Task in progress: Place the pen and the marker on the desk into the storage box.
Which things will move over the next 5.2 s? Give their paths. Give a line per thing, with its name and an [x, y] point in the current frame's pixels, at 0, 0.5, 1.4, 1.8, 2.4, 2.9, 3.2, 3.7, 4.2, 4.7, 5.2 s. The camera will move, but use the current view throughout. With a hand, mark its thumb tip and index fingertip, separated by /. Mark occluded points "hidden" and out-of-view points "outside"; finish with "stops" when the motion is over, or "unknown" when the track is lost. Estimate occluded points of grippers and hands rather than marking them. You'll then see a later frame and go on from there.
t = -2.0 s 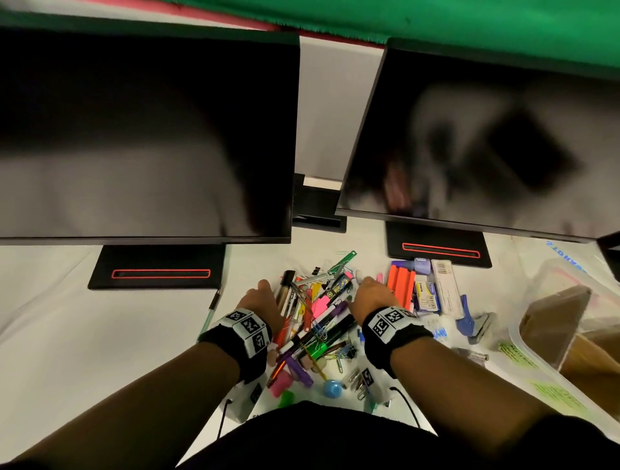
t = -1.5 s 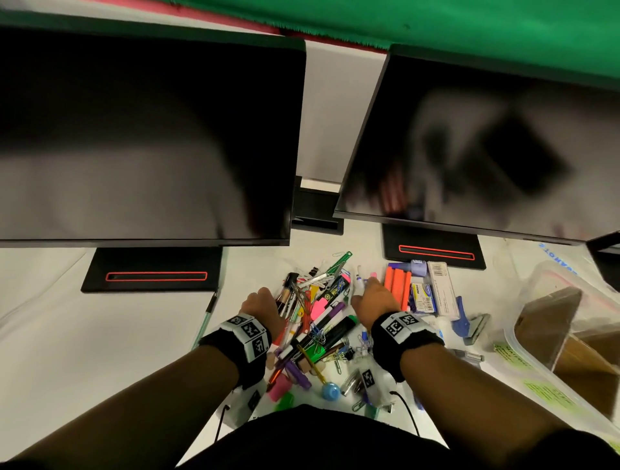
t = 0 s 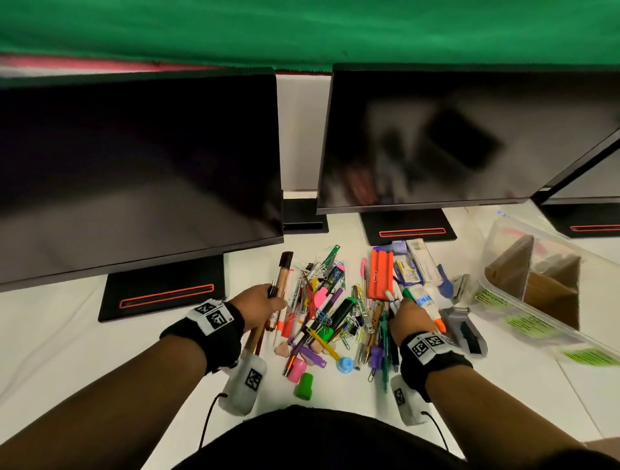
clear plastic storage box: [547, 296] [547, 296] [547, 296] [547, 296] [547, 296] [522, 302] [515, 296] [516, 294] [515, 290] [536, 293] [536, 293]
bunch of pens with brown markers: [274, 300] [308, 286] [414, 274] [417, 274] [427, 256] [486, 264] [489, 255] [488, 270] [480, 278] stops
bunch of white pens: [394, 300] [417, 281] [514, 256] [505, 263] [516, 278] [516, 278] [516, 278] hidden hidden hidden hidden
green pen and blue highlighter bunch: hidden hidden [434, 339] [434, 339] [434, 339] [434, 339] [434, 339] [434, 339] [434, 339] [434, 339] [408, 315]
left hand: [287, 300]/[286, 305] [320, 292]/[325, 291] [434, 277]/[434, 279] [435, 280]/[438, 280] [444, 264]/[446, 262] [500, 272]/[498, 273] [508, 264]/[499, 265] [514, 251]/[491, 253] [490, 239]/[489, 235] [330, 305]/[330, 298] [307, 309]/[307, 306]
right hand: [398, 313]/[401, 309] [412, 298]/[417, 305] [508, 238]/[496, 245] [509, 231]/[504, 242] [519, 270]/[522, 277] [546, 347]/[550, 352] [549, 342]/[549, 347] [555, 340]/[553, 347] [560, 334]/[556, 337] [425, 324]/[413, 327] [411, 323]/[408, 308]

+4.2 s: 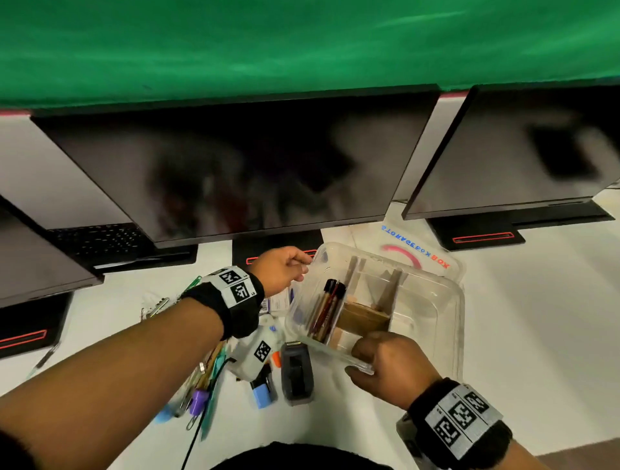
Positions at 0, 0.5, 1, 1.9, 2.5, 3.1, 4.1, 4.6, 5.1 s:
bunch of pens with purple and pink markers: [169, 331] [169, 331] [169, 331] [181, 324] [178, 336] [174, 334] [163, 310] [166, 322] [164, 319]
green pen and blue highlighter bunch: [262, 390] [262, 390] [247, 350] [238, 335] [228, 329] [224, 322] [198, 301] [186, 296] [184, 297]
left hand: [306, 266]/[312, 261] [143, 349]/[153, 340] [131, 354]/[137, 349] [160, 340]/[168, 317] [156, 342]/[165, 333] [166, 343]/[158, 330] [152, 323]/[149, 322] [155, 321]/[146, 326] [150, 334]/[144, 333]
right hand: [351, 370]/[360, 370] [244, 363]/[237, 365] [241, 361]/[248, 343] [240, 351]/[246, 339] [243, 341]/[240, 320] [231, 338]/[237, 328] [208, 316]/[217, 311] [211, 307]/[214, 296] [199, 317]/[208, 311]

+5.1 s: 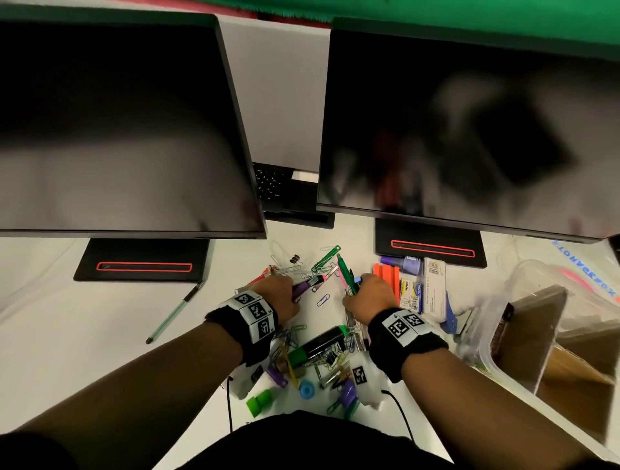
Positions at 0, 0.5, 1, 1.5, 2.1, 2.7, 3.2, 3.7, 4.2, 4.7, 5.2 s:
clear plastic storage box: [554, 354] [554, 354] [554, 354] [554, 354] [576, 361] [572, 362] [567, 359] stops
bunch of pens with purple and pink markers: [305, 285] [327, 269] [394, 278] [505, 295] [523, 311] [508, 323] stops
green pen and blue highlighter bunch: [348, 276] [434, 297] [550, 352] [600, 400] [600, 400] [600, 400] hidden hidden hidden hidden hidden
thin teal pen with black cap: [173, 313] [173, 313] [173, 313] [173, 313] [173, 313] [173, 313] [173, 313] [188, 296] [201, 295] [273, 318] [278, 320]
bunch of pens with yellow pencil: [377, 351] [377, 351] [377, 351] [377, 351] [377, 351] [377, 351] [377, 351] [382, 351] [387, 350] [400, 358] [378, 336]
left hand: [299, 301]/[287, 296] [325, 289]/[315, 290] [394, 305]/[388, 308] [530, 328]/[521, 326] [551, 321]/[516, 310] [526, 323]/[523, 308] [345, 307]/[355, 314] [179, 322]/[178, 298] [182, 310]/[186, 290] [266, 330]/[261, 325] [266, 331]/[265, 319]
right hand: [348, 297]/[354, 291] [403, 277]/[407, 284] [512, 310]/[513, 321] [568, 413]/[550, 385] [573, 432]/[535, 402] [565, 431]/[536, 401] [435, 391]/[425, 383] [375, 353]/[393, 333] [383, 359]/[403, 331] [388, 352]/[390, 348] [367, 344]/[377, 355]

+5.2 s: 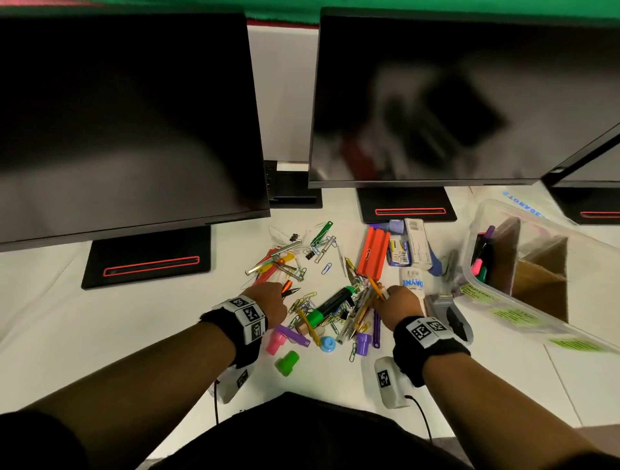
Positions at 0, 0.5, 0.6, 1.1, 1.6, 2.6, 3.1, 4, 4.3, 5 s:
bunch of pens with green highlighter: [329, 306] [335, 295] [337, 296] [317, 282] [253, 275] [239, 363] [258, 295] [266, 284] [252, 283] [277, 261]
bunch of pens with yellow pencil: [379, 292] [377, 296] [379, 294] [356, 299] [374, 296] [281, 290] [296, 291] [321, 272] [357, 269] [498, 238]
left hand: [281, 302]/[277, 293] [332, 308]/[322, 295] [327, 311]/[321, 295] [312, 301]/[304, 289] [254, 300]/[248, 304] [223, 391]/[230, 365] [258, 311]/[258, 304] [256, 303]/[247, 291] [243, 303]/[233, 291] [271, 281]/[265, 275]
right hand: [372, 296]/[382, 305] [373, 303]/[382, 308] [376, 300]/[385, 310] [350, 312]/[365, 310] [363, 304]/[370, 312] [293, 298]/[280, 287] [302, 299]/[295, 290] [319, 288]/[325, 288] [350, 283]/[360, 294] [508, 236]/[509, 243]

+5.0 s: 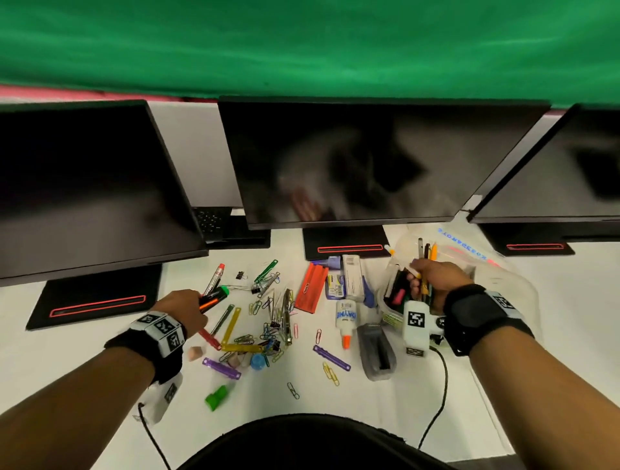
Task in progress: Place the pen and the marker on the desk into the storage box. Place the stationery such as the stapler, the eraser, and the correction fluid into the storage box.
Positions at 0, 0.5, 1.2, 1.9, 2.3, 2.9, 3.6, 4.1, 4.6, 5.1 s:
clear plastic storage box: [465, 296] [465, 296] [465, 296] [447, 308] [450, 307] [449, 306] [454, 302] stops
bunch of pens with green highlighter: [212, 296] [278, 293] [390, 262] [405, 259] [409, 260] [409, 273] [405, 276] stops
bunch of pens with yellow pencil: [423, 269] [409, 258] [388, 288] [388, 288] [388, 288] hidden hidden hidden hidden hidden
gray tape dispenser: [376, 351] [376, 351] [376, 351] [376, 351] [376, 351] [376, 351] [376, 351] [376, 351] [379, 335] [382, 320]
small pink stamp: [146, 372] [146, 372] [146, 372] [146, 372] [146, 372] [146, 372] [146, 372] [146, 372] [153, 362] [158, 355]
left hand: [204, 315]/[200, 310] [274, 308]/[272, 304] [393, 283]/[385, 283] [415, 279]/[403, 277] [414, 282]/[405, 277] [416, 272]/[415, 257] [299, 307]/[309, 306] [256, 359]/[266, 349] [198, 335]/[200, 323] [172, 374]/[161, 343]
right hand: [413, 266]/[411, 272] [405, 261]/[408, 262] [432, 299]/[423, 289] [406, 316]/[395, 311] [418, 328]/[409, 321] [440, 343]/[432, 346] [382, 345]/[377, 350] [335, 379]/[328, 348] [312, 306]/[318, 299] [351, 337]/[359, 322]

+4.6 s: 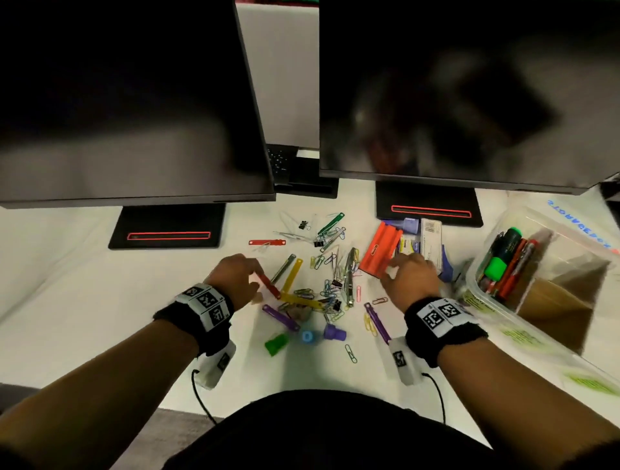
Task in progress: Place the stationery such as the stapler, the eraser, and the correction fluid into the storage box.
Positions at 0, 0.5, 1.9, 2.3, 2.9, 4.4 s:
clear plastic storage box: [547, 296] [547, 296] [547, 296] [551, 294] [553, 302] [572, 297]
gray tape dispenser: [457, 320] [459, 300] [583, 292] outside hidden hidden
orange hole punch: [381, 249] [381, 249] [381, 249] [381, 249] [381, 249] [397, 239]
small pink stamp: [212, 307] [222, 296] [276, 258] stops
left hand: [258, 281]/[261, 269] [232, 313]/[223, 281] [426, 273]/[433, 257] [500, 302]/[500, 298] [488, 310]/[484, 309] [400, 259]/[401, 220]
right hand: [381, 271]/[387, 264] [420, 312]/[430, 297] [566, 310]/[575, 288] outside [586, 309]/[596, 306] [550, 323]/[566, 287]

